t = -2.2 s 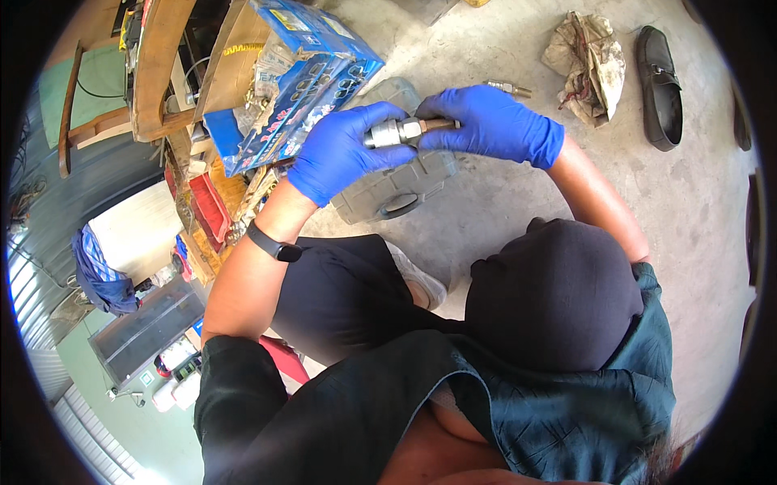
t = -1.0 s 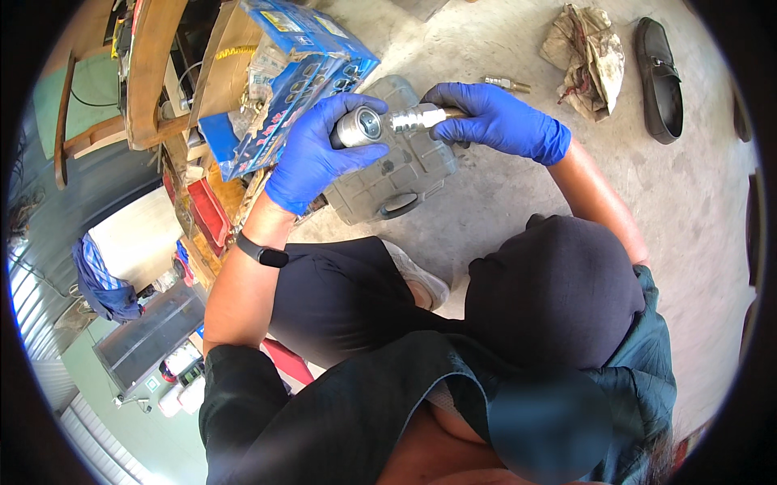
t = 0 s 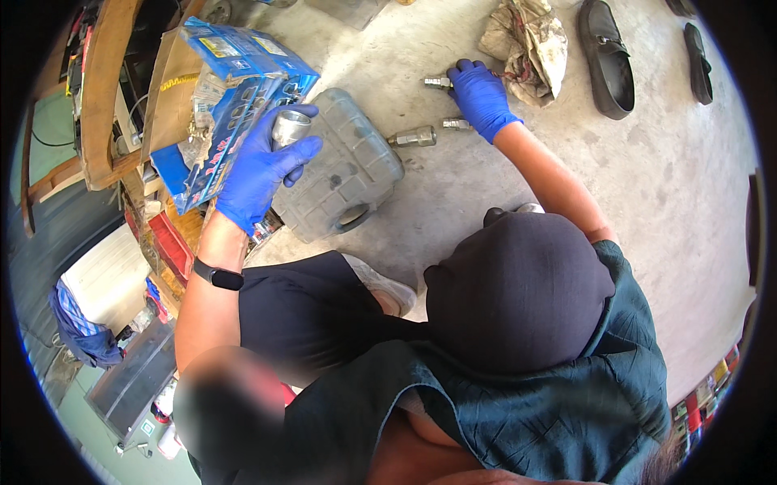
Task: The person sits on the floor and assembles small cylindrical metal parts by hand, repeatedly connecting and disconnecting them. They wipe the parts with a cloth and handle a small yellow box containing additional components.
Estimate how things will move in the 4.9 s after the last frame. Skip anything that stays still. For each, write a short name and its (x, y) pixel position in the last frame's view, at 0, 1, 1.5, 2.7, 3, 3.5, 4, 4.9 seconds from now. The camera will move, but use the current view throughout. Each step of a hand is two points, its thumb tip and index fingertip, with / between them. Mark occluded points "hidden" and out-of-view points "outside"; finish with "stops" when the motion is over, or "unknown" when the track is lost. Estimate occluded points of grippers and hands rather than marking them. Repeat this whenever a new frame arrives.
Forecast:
steel quick-connect coupler socket: (290, 127) (301, 125) (301, 132) (308, 144) (315, 155) (323, 164) (328, 175) (323, 166)
steel coupler plug with brass barb: (439, 82) (377, 60) (360, 69) (356, 126) (350, 141) (359, 149) (353, 163) (350, 153)
left hand: (319, 142)/(314, 108) (327, 146)/(302, 104) (315, 156)/(299, 116) (329, 163)/(324, 127) (336, 176)/(329, 137) (343, 189)/(334, 149) (347, 189)/(337, 162) (347, 183)/(331, 154)
right hand: (451, 89)/(454, 76) (364, 104)/(368, 101) (365, 96)/(375, 90) (375, 133)/(374, 109) (368, 148)/(375, 129) (374, 157)/(374, 140) (358, 182)/(358, 158) (361, 146)/(364, 151)

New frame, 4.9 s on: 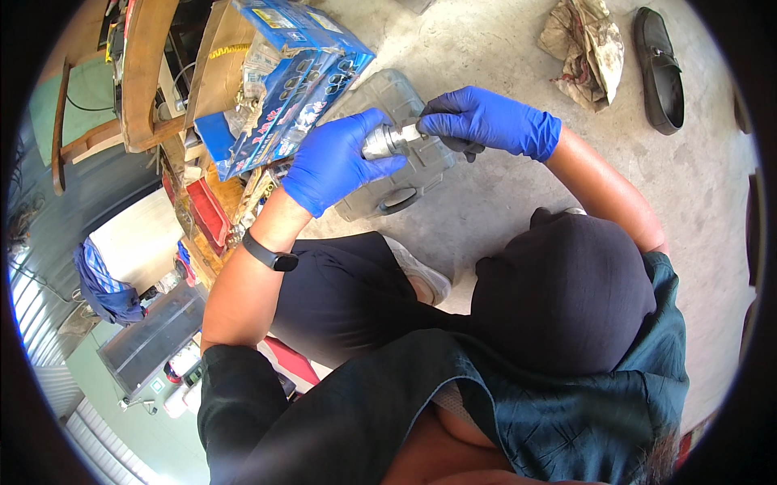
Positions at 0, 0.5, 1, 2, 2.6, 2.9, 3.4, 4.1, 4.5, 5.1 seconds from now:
steel quick-connect coupler socket: (379, 143) (378, 142) (360, 131) (363, 138) (364, 130) (365, 132) (371, 146) (382, 194) (369, 206) (363, 154)
steel coupler plug with brass barb: (412, 132) (424, 121) (422, 113) (417, 118) (445, 97) (436, 110) (422, 117) (414, 182) (393, 192) (394, 142)
left hand: (401, 163)/(388, 132) (397, 162)/(382, 129) (390, 156)/(380, 117) (386, 156)/(378, 126) (381, 149)/(366, 116) (385, 150)/(372, 118) (387, 167)/(375, 126) (405, 211)/(397, 181) (398, 220)/(393, 190) (394, 175)/(382, 131)
right hand: (421, 127)/(421, 133) (437, 121)/(435, 119) (441, 113)/(435, 108) (429, 116)/(430, 105) (451, 101)/(448, 89) (440, 110)/(436, 100) (418, 128)/(421, 109) (414, 200)/(426, 179) (394, 203)/(407, 193) (406, 115)/(410, 151)

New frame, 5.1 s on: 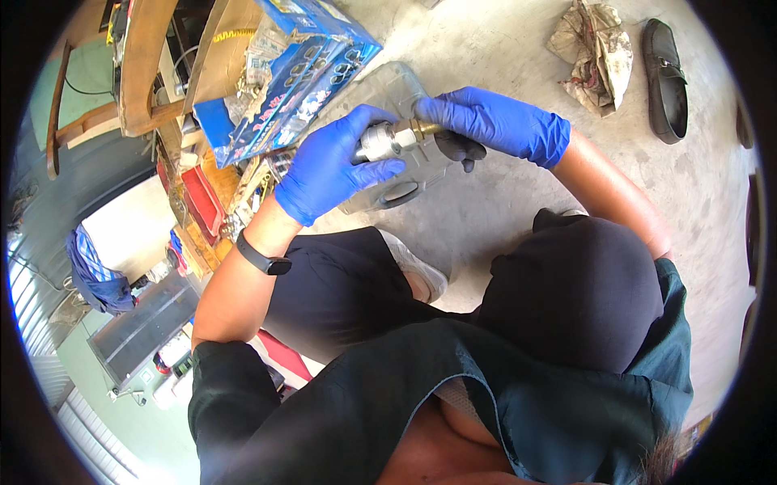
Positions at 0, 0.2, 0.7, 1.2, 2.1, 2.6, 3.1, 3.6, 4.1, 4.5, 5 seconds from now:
steel quick-connect coupler socket: (378, 142) (372, 107) (427, 99) (489, 63) (520, 73) stops
steel coupler plug with brass barb: (523, 118) (523, 118) (523, 118) (523, 118) (497, 115) (473, 112) (461, 106) (454, 120) (453, 155) (452, 164) (449, 166)
steel coupler plug with brass barb: (415, 130) (379, 60) (376, 69) (454, 49) (487, 77) stops
steel quick-connect coupler socket: (474, 124) (474, 124) (474, 124) (474, 124) (477, 124) (435, 131) (391, 114) (401, 128) (403, 163) (405, 172) (405, 177)
left hand: (401, 167)/(390, 122) (383, 115)/(389, 91) (390, 80)/(399, 72) (387, 101)/(393, 92) (395, 110)/(403, 100) (435, 146)/(442, 98) (415, 146)/(414, 103) (419, 168)/(421, 111) (412, 187)/(412, 148) (423, 202)/(428, 147) (424, 201)/(418, 162)
right hand: (420, 106)/(418, 143) (454, 63)/(426, 110) (415, 132)/(418, 113) (490, 78)/(497, 64) (484, 135)/(490, 116) (449, 134)/(456, 128) (456, 135)/(428, 81) (450, 145)/(445, 108) (448, 178)/(455, 148) (447, 188)/(444, 153) (440, 190)/(442, 163)

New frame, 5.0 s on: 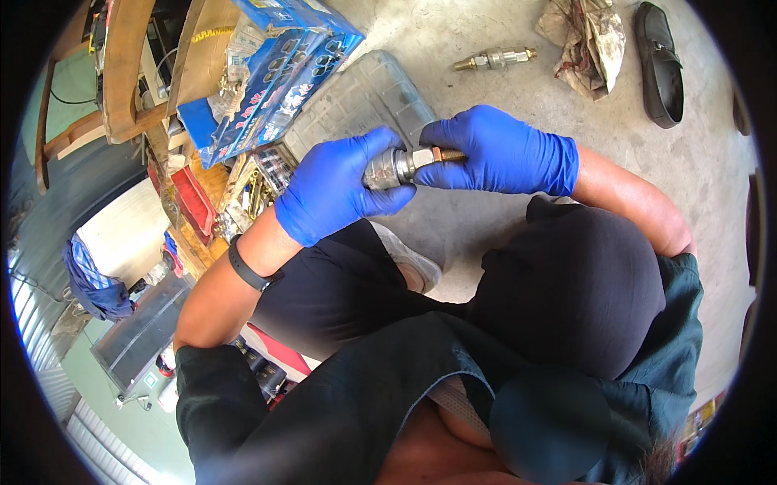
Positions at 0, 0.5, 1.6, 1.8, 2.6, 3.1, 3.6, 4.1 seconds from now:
steel coupler plug with brass barb: (431, 156) (407, 175) (420, 152) (419, 162) (419, 193) (414, 196) (418, 184) (428, 164)
steel quick-connect coupler socket: (386, 170) (380, 180) (378, 160) (379, 168) (386, 202) (389, 195) (381, 192) (386, 176)
left hand: (408, 193)/(400, 153) (399, 202)/(395, 162) (401, 185)/(391, 152) (403, 193)/(394, 156) (392, 216)/(389, 193) (394, 206)/(390, 178) (396, 225)/(394, 201) (404, 208)/(403, 165)
right hand: (425, 181)/(427, 153) (405, 184)/(423, 180) (406, 171)/(422, 157) (423, 185)/(437, 155) (409, 214)/(428, 193) (406, 187)/(426, 221) (422, 202)/(421, 169) (419, 185)/(427, 165)

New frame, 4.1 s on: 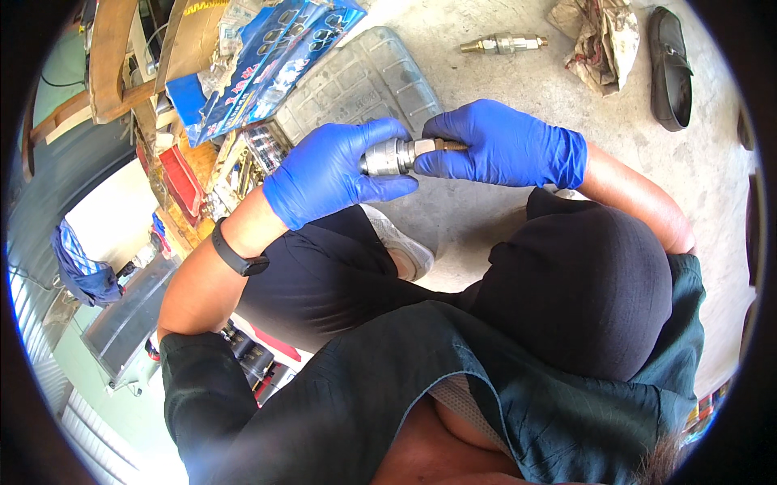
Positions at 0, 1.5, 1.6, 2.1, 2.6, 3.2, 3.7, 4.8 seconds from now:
steel coupler plug with brass barb: (432, 147) (410, 188) (411, 183) (299, 25) (477, 83) (484, 85) hidden (417, 72)
steel quick-connect coupler socket: (386, 158) (380, 183) (381, 179) (338, 56) (501, 100) (513, 102) (524, 92) (474, 90)
left hand: (404, 193)/(403, 146) (397, 212)/(397, 167) (400, 207)/(403, 156) (364, 77)/(371, 42) (378, 80)/(375, 53) (388, 90)/(391, 65) (396, 92)/(398, 66) (406, 81)/(419, 52)
right hand: (422, 169)/(429, 148) (393, 172)/(416, 205) (394, 165)/(422, 199) (408, 89)/(389, 80) (491, 112)/(505, 99) (511, 109)/(524, 98) (520, 99)/(524, 81) (493, 110)/(466, 82)

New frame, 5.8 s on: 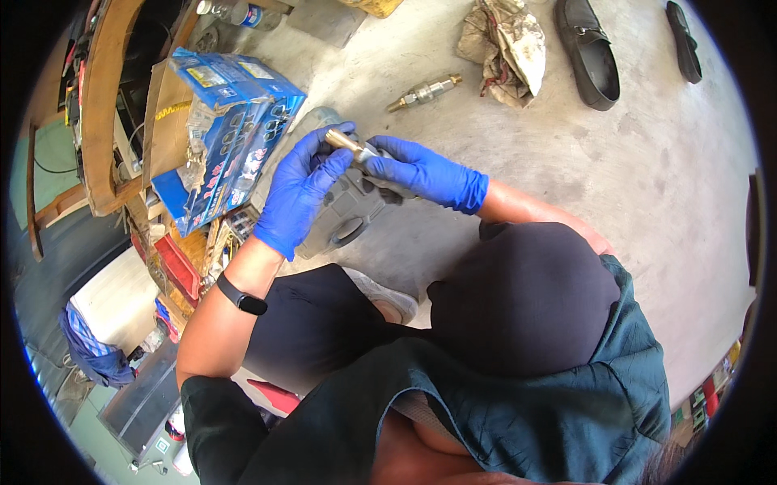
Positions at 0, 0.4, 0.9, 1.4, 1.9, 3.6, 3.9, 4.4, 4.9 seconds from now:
steel quick-connect coupler socket: (435, 89) (435, 89) (417, 94) (368, 133) (305, 119) (115, 99) (116, 101) (127, 120) (110, 197)
steel coupler plug with brass barb: (346, 145) (317, 155) (281, 136) (281, 129) (184, 158) (69, 168) (66, 157) (48, 199) (48, 199)
steel coupler plug with brass barb: (403, 102) (403, 102) (393, 90) (343, 81) (275, 79) (89, 79) (93, 80) (104, 95) (89, 172)
steel quick-connect coupler socket: (376, 161) (354, 184) (299, 177) (313, 170) (240, 189) (75, 176) (73, 165) (58, 211) (58, 211)
left hand: (347, 156)/(350, 132) (308, 141)/(336, 145) (272, 123)/(316, 122) (309, 128)/(317, 109) (277, 104)/(280, 84) (84, 157)/(83, 162) (87, 146)/(83, 153) (101, 147)/(105, 138) (99, 164)/(120, 138)
right hand: (364, 163)/(350, 163) (363, 154)/(347, 140) (419, 102)/(423, 87) (357, 110)/(356, 119) (304, 152)/(306, 102) (130, 113)/(136, 75) (133, 120)/(145, 79) (131, 123)/(149, 94) (104, 186)/(115, 144)

